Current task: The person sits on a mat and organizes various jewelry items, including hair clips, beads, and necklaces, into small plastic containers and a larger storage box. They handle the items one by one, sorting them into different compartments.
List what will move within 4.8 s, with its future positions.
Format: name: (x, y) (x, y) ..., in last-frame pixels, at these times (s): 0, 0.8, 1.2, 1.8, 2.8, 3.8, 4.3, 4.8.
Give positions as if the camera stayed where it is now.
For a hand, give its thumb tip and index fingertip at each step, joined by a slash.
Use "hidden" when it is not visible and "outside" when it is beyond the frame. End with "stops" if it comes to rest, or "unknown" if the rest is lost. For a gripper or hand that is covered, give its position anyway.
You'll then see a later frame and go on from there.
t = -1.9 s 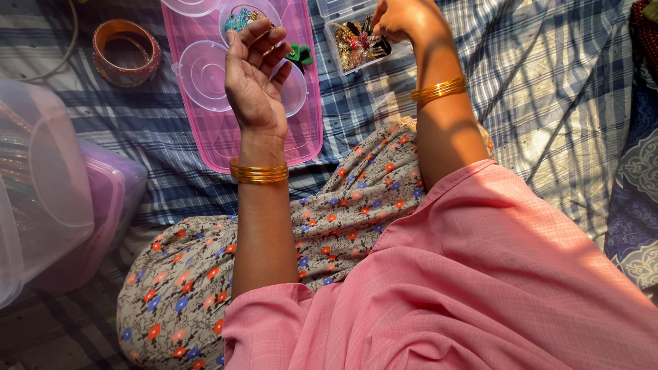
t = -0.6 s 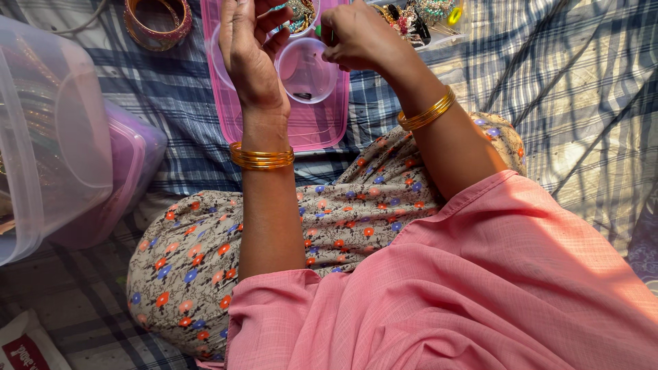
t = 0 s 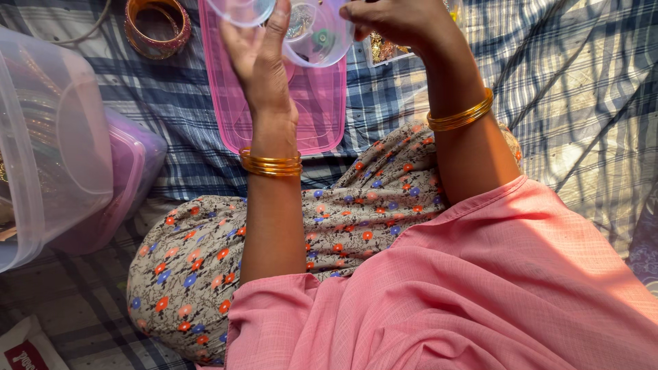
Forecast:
clear round hinged container with black clip: (317, 33) (319, 49) (316, 50) (344, 75) (323, 103) stops
left hand: (279, 11)/outside (298, 11)/(302, 12) (296, 9)/(295, 9) (335, 41)/(335, 39) (299, 65)/(286, 65) (265, 43)/(236, 33) (249, 35)/(232, 29) (257, 43)/(240, 41)
right hand: (347, 7)/(350, 14) (323, 24)/(333, 37) (321, 36)/(327, 38) (397, 11)/(401, 3) (410, 23)/(401, 19) (391, 26)/(390, 21) (391, 17)/(396, 20) (356, 40)/(363, 36)

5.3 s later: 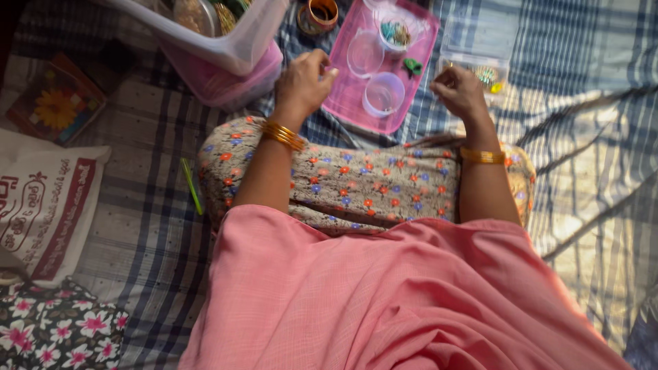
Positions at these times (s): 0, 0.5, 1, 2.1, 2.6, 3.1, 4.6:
clear round hinged container with black clip: (383, 95) (383, 95) (378, 77) (337, 76) (342, 78) (378, 68) (488, 68)
pink rectangular plastic lid: (380, 64) (380, 64) (372, 35) (458, 56) stops
clear rectangular box of hair clips: (475, 78) (475, 78) (475, 78) (549, 72) (561, 60) stops
left hand: (334, 70)/(325, 64) (357, 75)/(347, 69) (370, 87)/(350, 78) (320, 78)/(314, 66) (322, 76)/(319, 66) (338, 83)/(338, 73) (348, 40)/(357, 36)
right hand: (431, 86)/(435, 84) (450, 67)/(456, 68) (403, 75)/(420, 74) (494, 87)/(516, 76) (388, 90)/(390, 79) (385, 85)/(389, 82) (361, 95)/(355, 46)

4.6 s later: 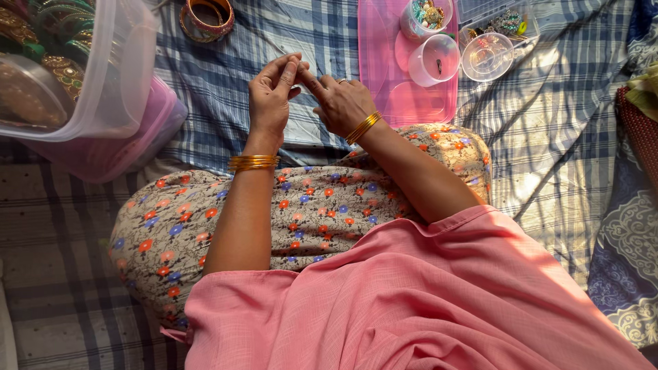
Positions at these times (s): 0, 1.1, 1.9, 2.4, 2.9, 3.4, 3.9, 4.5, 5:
clear round container of gold jewelry: (29, 92) (29, 92) (29, 92) (29, 92) (29, 92) (29, 92) (29, 92) outside outside
left hand: (291, 63)/(299, 56) (291, 64)/(297, 66) (286, 63)/(290, 61) (259, 48)/(268, 34) (258, 68)/(240, 52) outside outside outside outside
right hand: (315, 111)/(298, 65) (308, 131)/(295, 67) (310, 121)/(294, 65) outside unknown

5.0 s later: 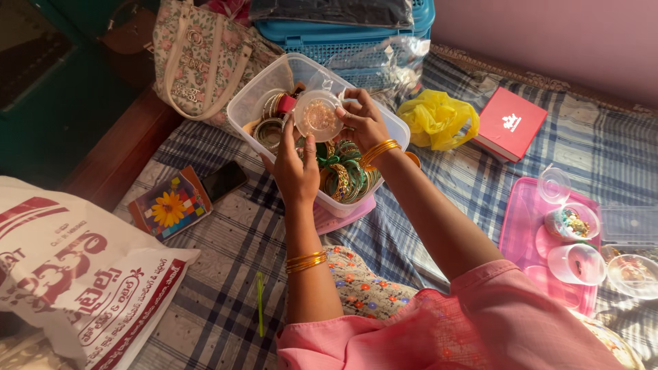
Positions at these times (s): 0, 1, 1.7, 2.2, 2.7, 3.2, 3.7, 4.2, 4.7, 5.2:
clear round container of gold jewelry: (318, 116) (301, 124) (278, 118) (296, 110) (322, 121) (319, 119) (303, 124) (302, 129) (301, 132) (307, 134)
clear plastic bag: (375, 67) (405, 72) (303, 154) (267, 136) stops
left hand: (313, 137)/(291, 115) (292, 135)/(272, 119) (274, 139)/(250, 124) (283, 131)/(263, 114) (321, 132)/(294, 110) (340, 137)/(290, 109) (332, 137)/(276, 109) (325, 140)/(281, 115) (325, 134)/(280, 121) (324, 141)/(289, 122)
right hand: (338, 109)/(339, 94) (349, 100)/(347, 102) (318, 168)/(327, 173) (326, 146)/(331, 161) (328, 118)/(326, 95) (353, 104)/(334, 98) (333, 126)/(328, 104) (332, 122)/(326, 110) (329, 120)/(328, 109) (333, 125)/(325, 108)

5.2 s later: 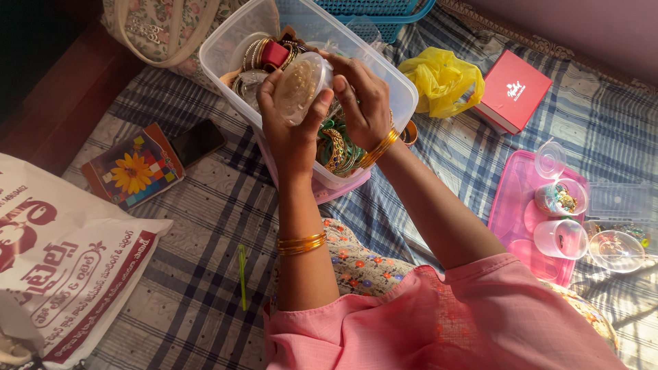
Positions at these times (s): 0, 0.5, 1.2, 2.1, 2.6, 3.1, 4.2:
clear round container of gold jewelry: (302, 87) (298, 89) (402, 106) (476, 164) (466, 167) stops
left hand: (323, 95)/(282, 71) (323, 93)/(277, 76) (422, 124)/(381, 83) (477, 191)/(476, 142) (474, 194)/(468, 143) (471, 194)/(469, 147) (446, 147)/(458, 141)
right hand: (334, 76)/(326, 54) (331, 77)/(329, 62) (448, 106)/(448, 94) (497, 175)/(492, 180) (491, 174)/(489, 179) (488, 178)/(483, 183) (486, 177)/(483, 171)

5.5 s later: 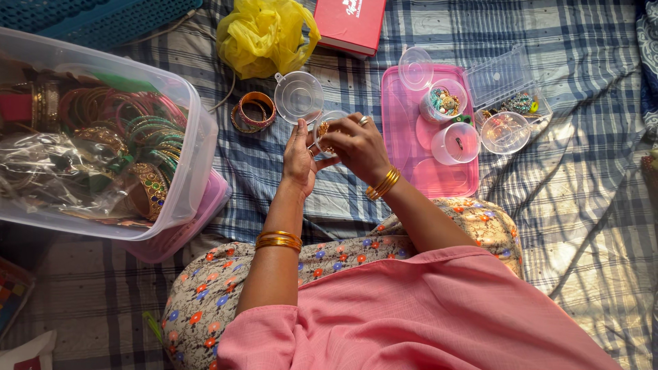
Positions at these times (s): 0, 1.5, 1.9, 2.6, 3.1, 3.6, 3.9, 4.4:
clear round container of gold jewelry: (331, 134) (326, 127) (327, 128) (330, 129) (332, 129) (321, 157) (315, 159) (315, 159)
gold beaded earring: hidden (369, 132) (355, 166) stops
gold beaded earring: hidden hidden hidden (340, 127) (348, 126) (349, 124) (353, 121) (336, 130)
left hand: (299, 121)/(316, 114) (283, 122)/(298, 111) (283, 122)/(300, 111) (287, 123)/(305, 113) (291, 122)/(308, 114) (291, 138)/(301, 141) (298, 140)/(283, 143) (327, 125)/(329, 116)
right hand: (330, 146)/(324, 140) (367, 117)/(365, 116) (360, 125)/(359, 123) (343, 127)/(350, 122) (351, 125)/(351, 116) (353, 118)/(348, 108) (350, 116)/(346, 109) (334, 134)/(328, 116)

